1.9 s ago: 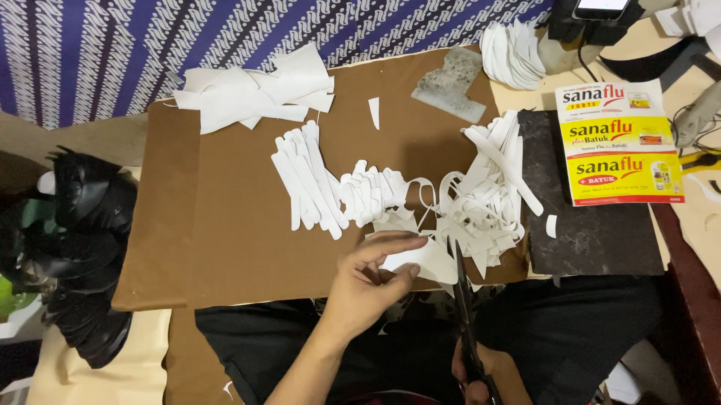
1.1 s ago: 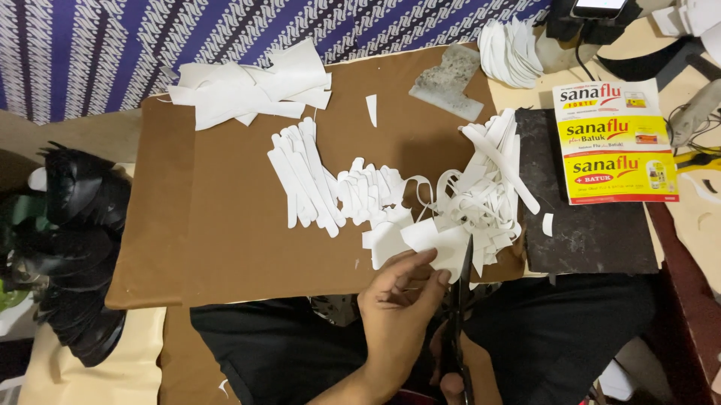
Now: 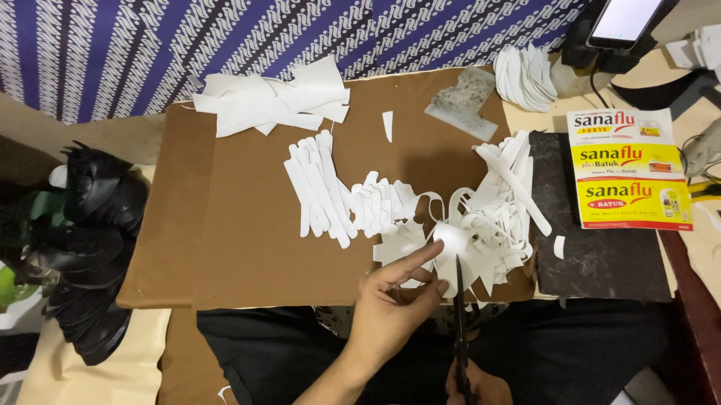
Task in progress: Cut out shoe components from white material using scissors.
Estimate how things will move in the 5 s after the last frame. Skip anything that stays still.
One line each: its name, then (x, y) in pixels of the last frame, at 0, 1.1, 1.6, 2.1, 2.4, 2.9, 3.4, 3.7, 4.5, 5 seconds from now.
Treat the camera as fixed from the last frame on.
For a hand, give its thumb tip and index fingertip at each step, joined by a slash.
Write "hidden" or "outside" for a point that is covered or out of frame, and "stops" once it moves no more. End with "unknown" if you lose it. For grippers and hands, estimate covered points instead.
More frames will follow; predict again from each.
black scissors: (461, 328) (463, 327) (460, 334) (461, 332) (461, 327) (465, 326) (469, 323) (485, 304) (515, 296) (444, 316)
small white material piece: (449, 253) (451, 290) (444, 284) (440, 287) (438, 287) (438, 269) (431, 249) (357, 222) hidden hidden
left hand: (444, 287)/(441, 246) (457, 287)/(443, 298) (450, 280)/(446, 291) (453, 287)/(447, 294) (453, 289)/(448, 293) (451, 275)/(447, 283) (437, 255)/(439, 253) (367, 233)/(358, 225) (431, 239)/(427, 242) (432, 247)/(425, 245)
right hand: (453, 377)/(452, 386) (465, 379)/(440, 373) (448, 359)/(447, 386) (460, 388)/(437, 378) (482, 389)/(439, 381) (483, 383)/(454, 387) (466, 357)/(470, 366) (471, 327)/(466, 339) (485, 316)/(494, 341) (431, 352)/(425, 332)

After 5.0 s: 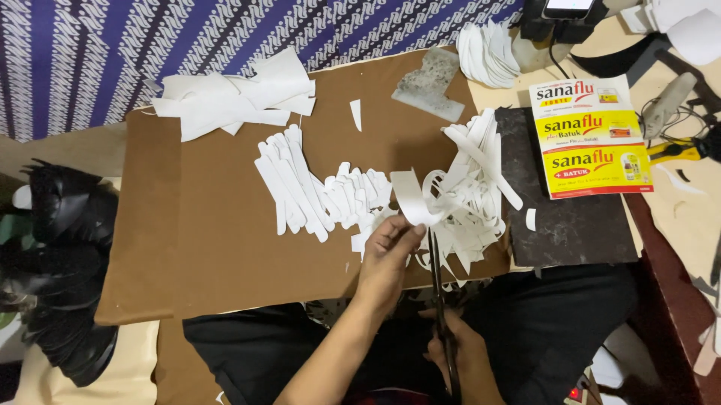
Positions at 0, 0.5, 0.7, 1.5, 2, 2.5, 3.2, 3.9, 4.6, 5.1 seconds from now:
black scissors: (438, 298) (456, 288) (474, 282) (483, 259) (436, 305) (436, 313) (443, 314) (446, 310) (455, 312) (459, 311)
white material strip: (413, 200) (441, 212) (423, 212) (421, 249) (401, 210) (420, 240) (425, 245) (430, 250) (444, 278) (444, 291)
left hand: (420, 231)/(413, 230) (450, 242)/(448, 247) (428, 246)/(415, 246) (416, 267)/(421, 249) (402, 232)/(399, 206) (425, 270)/(424, 242) (428, 276)/(427, 248) (434, 279)/(433, 250) (443, 306)/(448, 272) (439, 317)/(452, 285)
right hand: (429, 335)/(421, 316) (440, 320)/(438, 327) (455, 309)/(452, 318) (448, 273)/(455, 263) (425, 341)/(419, 317) (425, 341)/(417, 330) (442, 321)/(416, 333) (430, 343)/(426, 348) (445, 348)/(432, 341) (448, 318)/(432, 342)

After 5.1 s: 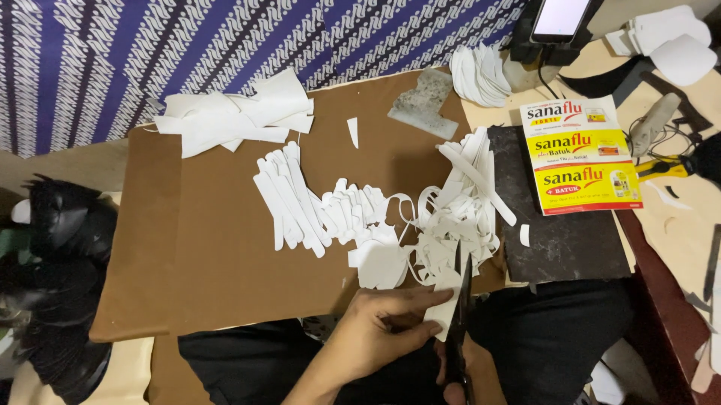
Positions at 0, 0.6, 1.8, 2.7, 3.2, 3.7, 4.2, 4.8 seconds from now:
black scissors: (458, 322) (461, 322) (458, 321) (446, 322) (442, 321) (445, 325) (454, 324) (457, 326)
white material strip: (443, 301) (429, 295) (424, 266) (421, 262) (424, 261) (428, 272) (437, 294) (434, 299)
left hand: (438, 327)/(450, 295) (409, 308)/(435, 292) (400, 276)/(391, 268) (426, 282)/(416, 271) (424, 284)/(421, 263) (429, 292)/(426, 267) (435, 309)/(439, 287) (425, 309)/(437, 291)
right hand: (447, 329)/(431, 354) (450, 332)/(445, 367) (464, 371)/(452, 360) (440, 376)/(426, 373) (438, 353)/(437, 386) (438, 348)/(434, 369) (441, 374)/(438, 374) (462, 381)/(440, 381)

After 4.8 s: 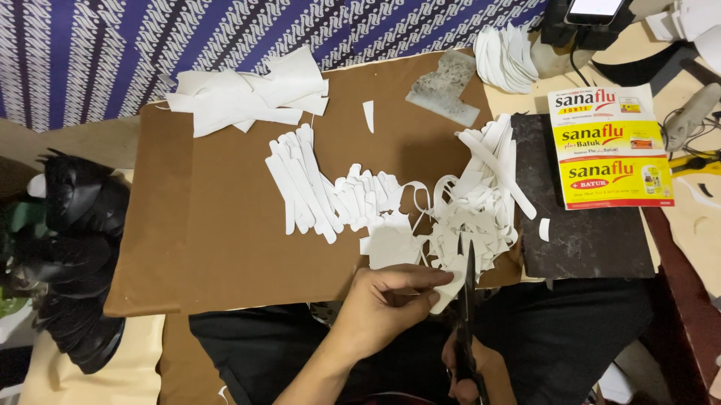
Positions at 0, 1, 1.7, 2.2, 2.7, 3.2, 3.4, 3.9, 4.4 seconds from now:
black scissors: (466, 315) (462, 316) (467, 309) (472, 308) (479, 301) (504, 295) (500, 301) (453, 316) (439, 325)
white material strip: (446, 287) (434, 282) (440, 269) (446, 253) (359, 225) hidden hidden hidden hidden
wide white material piece: hidden hidden hidden hidden hidden (391, 256) (396, 258) (377, 232) (404, 262)
left hand: (437, 296)/(450, 279) (448, 284)/(445, 292) (455, 276)/(454, 281) (455, 259)/(419, 267) (370, 235)/(358, 220) (392, 263)/(378, 245) (389, 255)/(378, 254) (382, 241)/(377, 221) (402, 281)/(406, 251)
right hand: (470, 369)/(446, 368) (457, 357)/(446, 370) (498, 371)/(449, 361) (487, 360)/(456, 357) (466, 323)/(464, 338) (486, 319)/(482, 338) (483, 322)/(480, 335) (443, 351)/(436, 339) (448, 378)/(412, 326)

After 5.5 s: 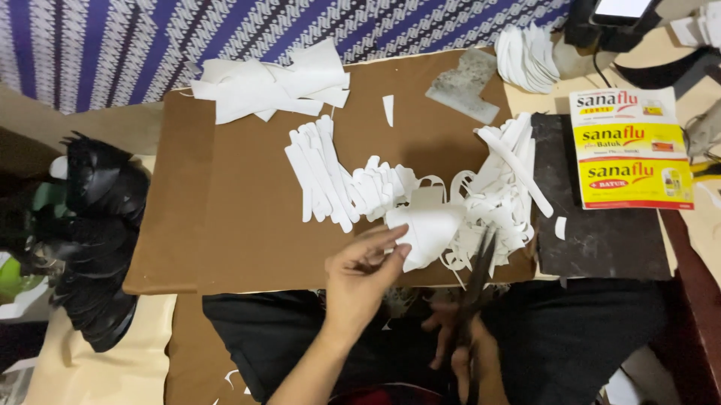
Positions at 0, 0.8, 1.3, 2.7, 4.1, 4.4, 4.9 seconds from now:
black scissors: (471, 298) (446, 324) (449, 315) (461, 314) (465, 307) stops
wide white material piece: (424, 228) (448, 248) (450, 250) (458, 278) (435, 257) (433, 254) (448, 239)
left hand: (405, 251)/(404, 232) (432, 282)/(432, 254) (436, 281)/(436, 252) (453, 275)/(435, 266) (456, 259)/(457, 267) (454, 256)/(454, 262) (463, 257)/(455, 247)
right hand: (455, 332)/(436, 308) (455, 376)/(416, 326) (440, 346)/(429, 352) (447, 351)/(445, 358) (464, 353)/(453, 362) (457, 323)/(459, 360) (465, 359)/(438, 357)

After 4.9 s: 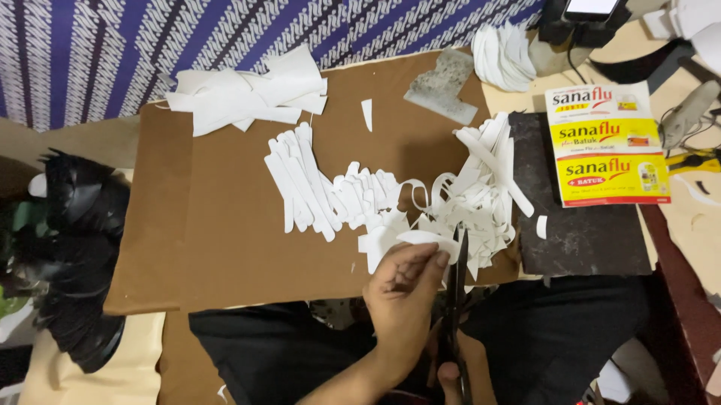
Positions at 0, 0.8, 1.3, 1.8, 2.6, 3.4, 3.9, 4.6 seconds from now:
black scissors: (453, 306) (455, 314) (456, 312) (464, 309) (470, 306) (466, 309) (465, 308) (461, 297)
wide white material piece: (429, 242) (436, 246) (442, 248) (454, 269) (451, 272) (445, 272) (435, 272) (433, 245)
left hand: (444, 259)/(436, 249) (436, 269)/(432, 246) (440, 269)/(438, 245) (453, 287)/(453, 264) (439, 287)/(456, 271) (457, 274)/(455, 278) (455, 277)/(451, 277) (438, 250)/(438, 252)
right hand: (450, 361)/(427, 359) (448, 346)/(442, 362) (441, 343)/(442, 366) (450, 330)/(444, 344) (476, 363)/(449, 348) (460, 320)/(441, 348) (485, 367)/(437, 345) (478, 348)/(457, 350)

